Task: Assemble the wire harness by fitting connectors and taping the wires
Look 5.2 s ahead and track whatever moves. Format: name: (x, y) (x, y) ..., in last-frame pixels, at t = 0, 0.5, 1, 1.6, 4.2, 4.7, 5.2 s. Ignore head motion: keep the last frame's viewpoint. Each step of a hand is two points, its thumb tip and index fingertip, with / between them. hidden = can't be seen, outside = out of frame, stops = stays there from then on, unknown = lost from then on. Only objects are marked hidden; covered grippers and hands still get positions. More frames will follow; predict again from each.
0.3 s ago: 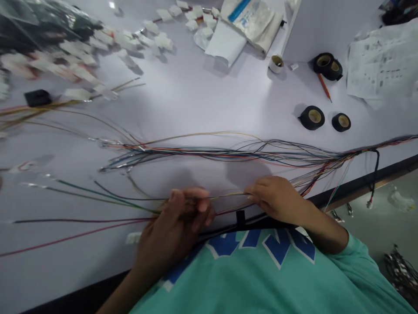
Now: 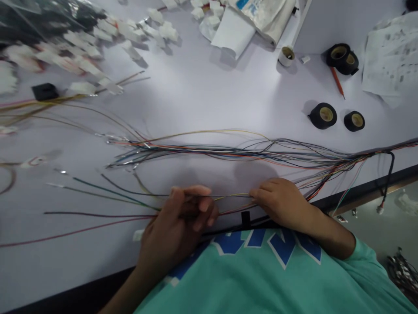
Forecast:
left hand: (186, 181)/(204, 193) (190, 184)/(205, 194) (193, 186)/(206, 193) (192, 188)/(203, 196) unknown
right hand: (253, 200)/(249, 199) (264, 178)/(266, 168) (270, 179)/(267, 171) (270, 184)/(265, 172) (284, 188)/(292, 165) (283, 184)/(290, 162) (368, 206)/(361, 196)

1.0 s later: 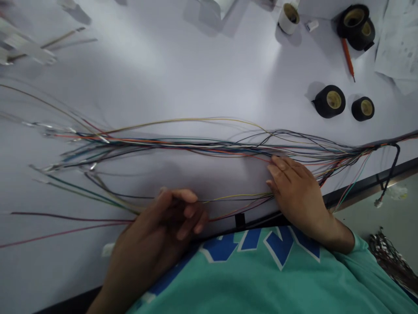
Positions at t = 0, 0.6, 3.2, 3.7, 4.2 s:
right hand: (268, 178)/(264, 167) (268, 183)/(262, 169) (283, 185)/(292, 159) (282, 181)/(290, 156) (370, 204)/(363, 192)

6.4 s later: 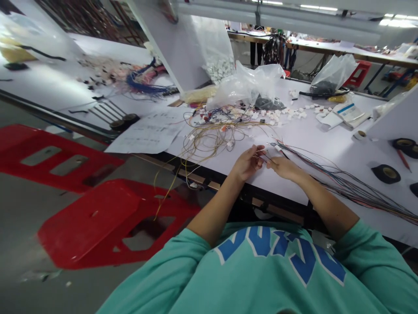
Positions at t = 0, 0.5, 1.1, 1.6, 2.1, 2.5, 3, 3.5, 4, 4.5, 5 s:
bunch of thin colored wires: (268, 160) (257, 158) (266, 152) (269, 149) (265, 163) (270, 165) (270, 169) (266, 171) (267, 171) (267, 170) (269, 168)
small white plastic connector: hidden hidden hidden (256, 137) (254, 168) (255, 170) (252, 171) (254, 172) stops
left hand: (258, 142)/(262, 147) (254, 152)/(255, 151) (272, 121)/(275, 118) (256, 131)/(256, 135) (255, 166)/(254, 164) (255, 168)/(255, 167) (260, 173)/(257, 169) (260, 174)/(257, 173) (262, 174)/(258, 172) (259, 170)/(256, 171) (261, 170)/(258, 173)
right hand: (265, 161)/(266, 169) (256, 160)/(255, 166) (262, 157)/(266, 156) (266, 156)/(266, 153) (259, 170)/(264, 172) (264, 172)/(268, 174) (263, 175)/(268, 178) (260, 176)/(268, 178) (259, 176)/(265, 181) (261, 174)/(263, 180) (261, 172)/(262, 174)

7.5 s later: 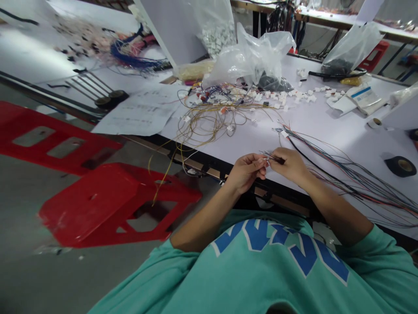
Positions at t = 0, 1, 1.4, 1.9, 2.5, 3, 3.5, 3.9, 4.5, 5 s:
right hand: (270, 163)/(277, 166) (270, 160)/(272, 163) (280, 160)/(284, 162) (276, 163)/(283, 165) (267, 167)/(274, 170) (268, 162)/(268, 168) (274, 156)/(278, 161) (275, 159)/(279, 165) (274, 161)/(281, 165) (269, 165)/(272, 170)

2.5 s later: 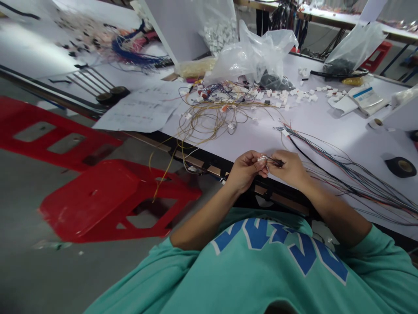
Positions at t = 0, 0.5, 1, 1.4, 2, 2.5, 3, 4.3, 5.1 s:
bunch of thin colored wires: (276, 162) (275, 158) (280, 154) (280, 155) (280, 158) (276, 160) (275, 159) (278, 159) (275, 163)
right hand: (267, 165)/(275, 169) (269, 160)/(268, 166) (275, 154)/(279, 159) (275, 158)/(279, 164) (275, 160)/(281, 164) (269, 163)/(272, 169) (268, 160)/(269, 168) (275, 162)/(279, 165) (269, 164)/(274, 170)

